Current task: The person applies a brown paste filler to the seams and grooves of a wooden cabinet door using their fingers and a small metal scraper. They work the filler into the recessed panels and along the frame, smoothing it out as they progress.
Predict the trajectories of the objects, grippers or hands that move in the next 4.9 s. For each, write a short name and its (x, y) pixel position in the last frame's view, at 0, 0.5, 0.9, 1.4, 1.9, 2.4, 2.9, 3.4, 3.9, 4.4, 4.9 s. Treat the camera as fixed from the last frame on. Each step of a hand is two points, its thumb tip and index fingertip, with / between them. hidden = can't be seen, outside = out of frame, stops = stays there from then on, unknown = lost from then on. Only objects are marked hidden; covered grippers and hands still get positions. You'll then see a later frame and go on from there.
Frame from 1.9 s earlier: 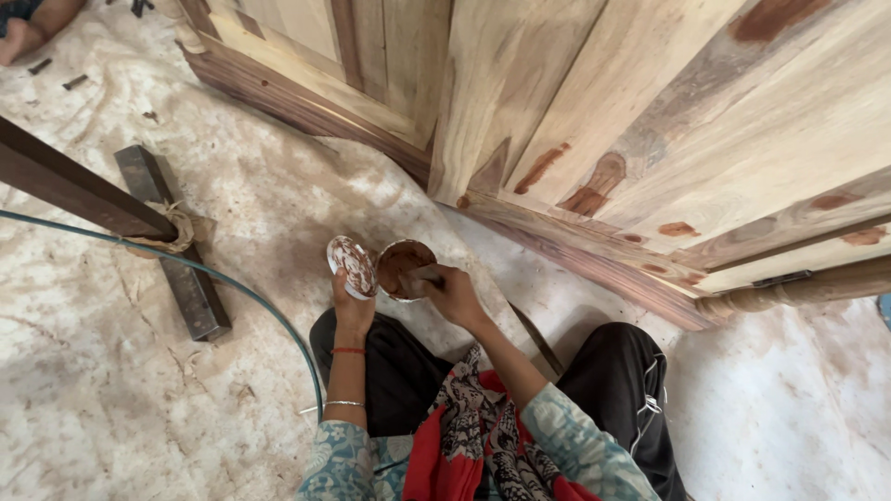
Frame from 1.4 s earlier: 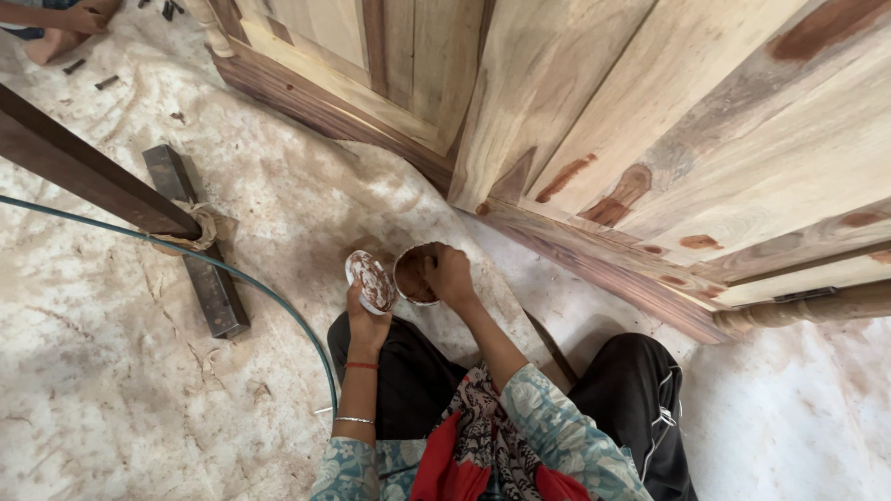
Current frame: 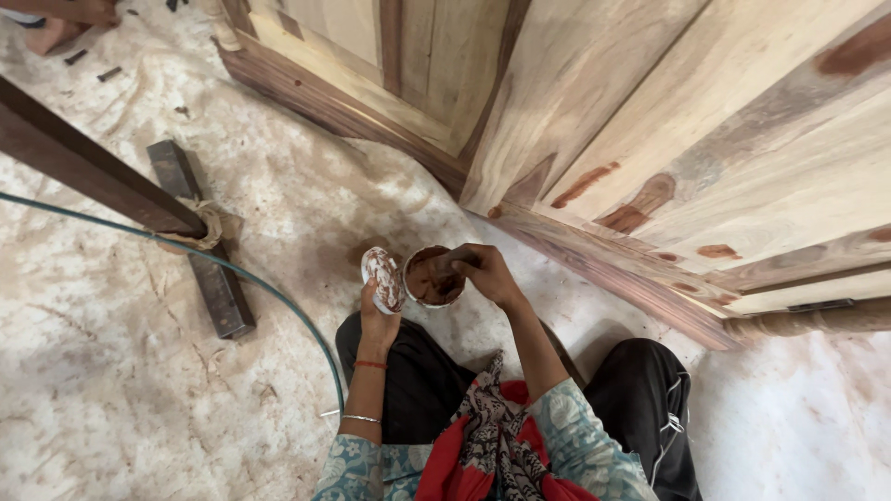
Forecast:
small metal scraper: (450, 260) (523, 305) (597, 348) (705, 364) (721, 353) (707, 342) (721, 356) (755, 370) (710, 361) (704, 313) (745, 315)
round white can lid: (381, 280) (437, 276) (468, 282) stops
wooden cabinet door with filler patches: (703, 150) (703, 150) (703, 150) (703, 150) (703, 150) (703, 150) (703, 150) (724, 126) (759, 135) (753, 125) (819, 146)
left hand: (372, 280)/(385, 262) (464, 296)/(423, 252) (497, 306)/(466, 252) (715, 320)/(789, 274) outside unknown
right hand: (455, 267)/(447, 261) (532, 300)/(525, 294) (608, 345)/(600, 338) (714, 368)/(704, 354) (728, 358)/(723, 334) (715, 348)/(711, 322) (731, 368)/(728, 339) (766, 379)/(759, 353) (715, 365)/(709, 351) (703, 320)/(711, 309) (745, 319)/(753, 310)

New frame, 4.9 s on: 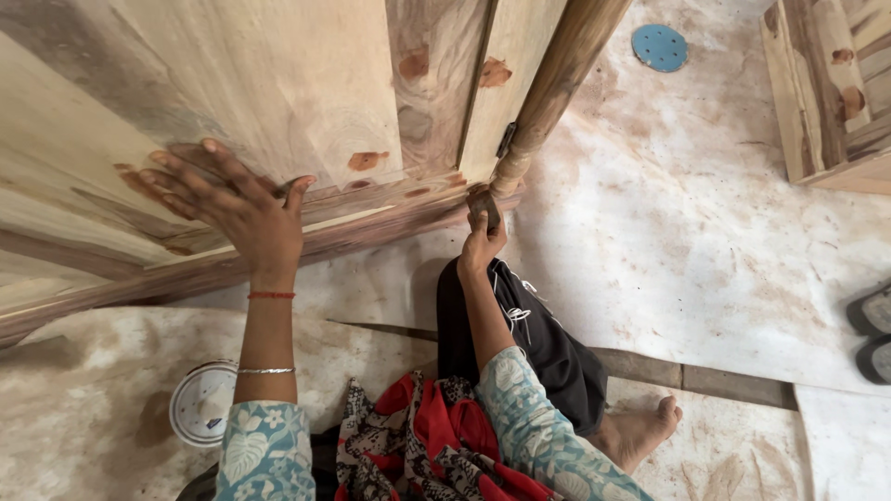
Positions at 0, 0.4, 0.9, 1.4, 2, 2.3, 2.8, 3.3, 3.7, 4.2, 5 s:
small metal scraper: (482, 207) (479, 203) (474, 203) (493, 206) (419, 220) (414, 216) (401, 222) (405, 233) (369, 258) (272, 283) (294, 314)
left hand: (309, 192)/(212, 154) (309, 189)/(213, 156) (313, 189)/(216, 152) (317, 188)/(225, 155) (319, 180)/(223, 145) (318, 179)/(228, 146) (320, 183)/(226, 154) (318, 181)/(223, 147) (188, 204)/(218, 157) (86, 268)/(92, 201) (172, 379)/(168, 364)
right hand: (483, 211)/(485, 198) (478, 204)/(483, 190) (469, 212)/(471, 191) (490, 211)/(496, 195) (420, 229)/(424, 212) (413, 224)/(420, 204) (404, 237)/(402, 206) (409, 241)/(407, 225) (375, 263)/(367, 252) (280, 294)/(277, 273) (306, 309)/(295, 307)

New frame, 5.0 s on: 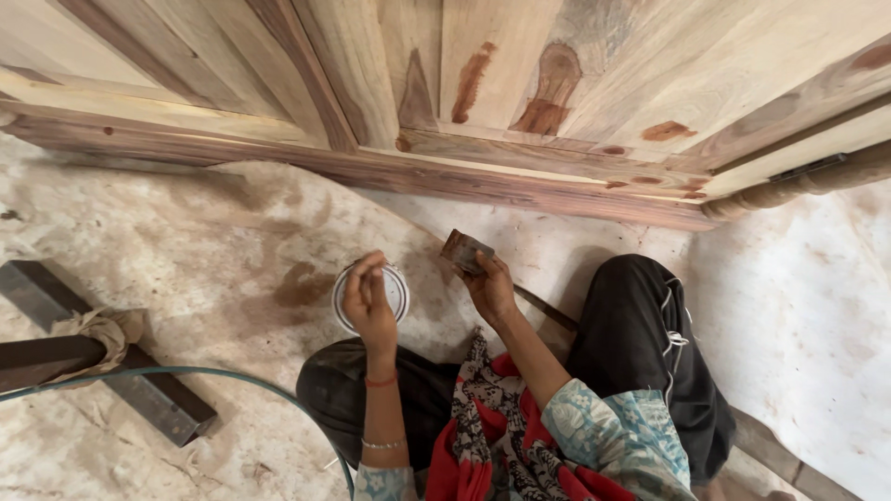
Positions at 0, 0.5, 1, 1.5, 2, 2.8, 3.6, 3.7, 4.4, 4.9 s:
small metal scraper: (466, 252) (501, 227) (465, 276) (480, 320) (509, 325) (628, 318) (641, 317) stops
left hand: (377, 270)/(376, 256) (476, 306)/(480, 294) (460, 299)/(461, 286) (479, 332)/(479, 315) (501, 335)/(501, 317) (624, 326)/(624, 306) (642, 323)/(640, 300) stops
right hand: (481, 251)/(468, 246) (506, 233)/(504, 217) (473, 284)/(471, 279) (493, 331)/(490, 299) (525, 345)/(529, 317) (732, 289)/(736, 271) (724, 244)/(750, 233) (719, 244)/(750, 233) (712, 250)/(748, 235) (725, 255)/(765, 233)

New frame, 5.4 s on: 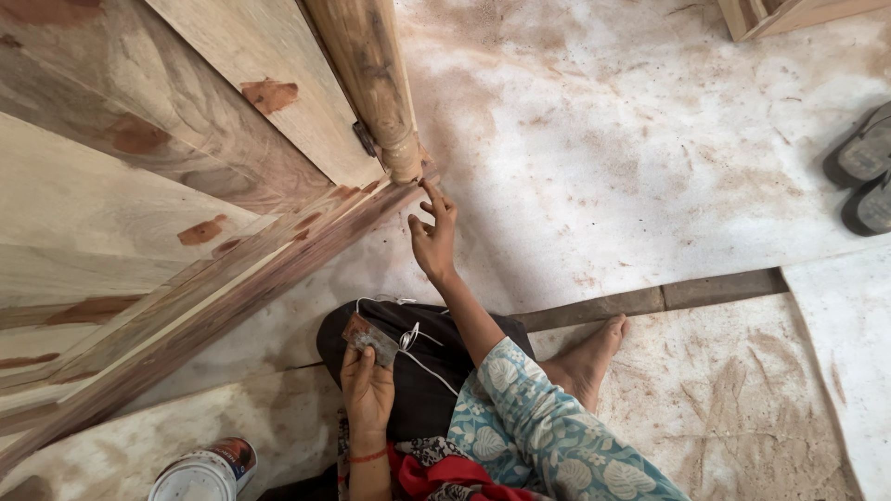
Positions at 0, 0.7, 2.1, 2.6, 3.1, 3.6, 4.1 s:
right hand: (414, 218)/(423, 180) (405, 228)/(410, 185) (399, 177)/(398, 119) (422, 175)/(404, 118) (413, 177)/(389, 137) (425, 173)/(397, 127) (435, 190)/(426, 154)

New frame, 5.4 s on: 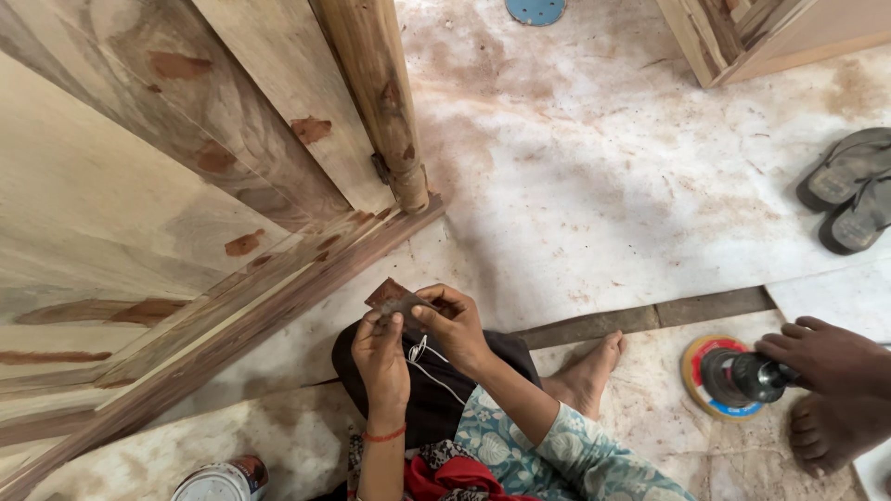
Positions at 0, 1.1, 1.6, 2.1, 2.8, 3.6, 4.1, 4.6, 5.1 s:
small metal scraper: (397, 302) (406, 98) (408, 96) (417, 127) (414, 103) (406, 119) (407, 87) (414, 103) (414, 130)
right hand: (411, 309)/(409, 301) (427, 136)/(403, 105) (439, 127)/(412, 108) (428, 161)/(410, 137) (436, 126)/(410, 107) (424, 154)/(396, 128) (438, 123)/(405, 96) (437, 131)/(403, 114) (440, 157)/(408, 133)

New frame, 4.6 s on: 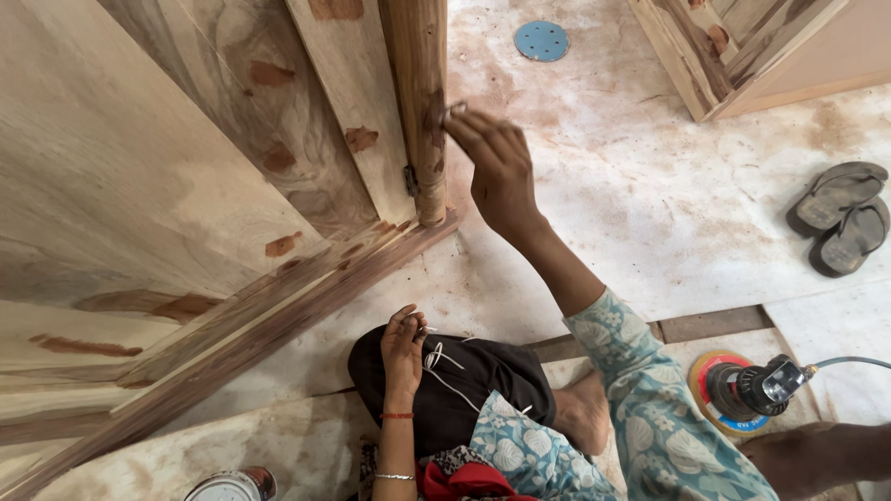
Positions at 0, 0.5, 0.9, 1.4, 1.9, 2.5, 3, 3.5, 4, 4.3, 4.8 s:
small metal scraper: (452, 111) (448, 137) (446, 116) (445, 126) (444, 38) (443, 60) (446, 64) (444, 73) (467, 63) (446, 48) (469, 58)
right hand: (471, 138)/(442, 121) (471, 164)/(443, 140) (455, 153)/(435, 120) (450, 168)/(434, 131) (476, 78)/(446, 49) (458, 95)/(438, 67) (456, 95)/(436, 67) (445, 114)/(430, 73) (487, 85)/(456, 78) (456, 89)/(434, 74) (487, 80)/(459, 74)

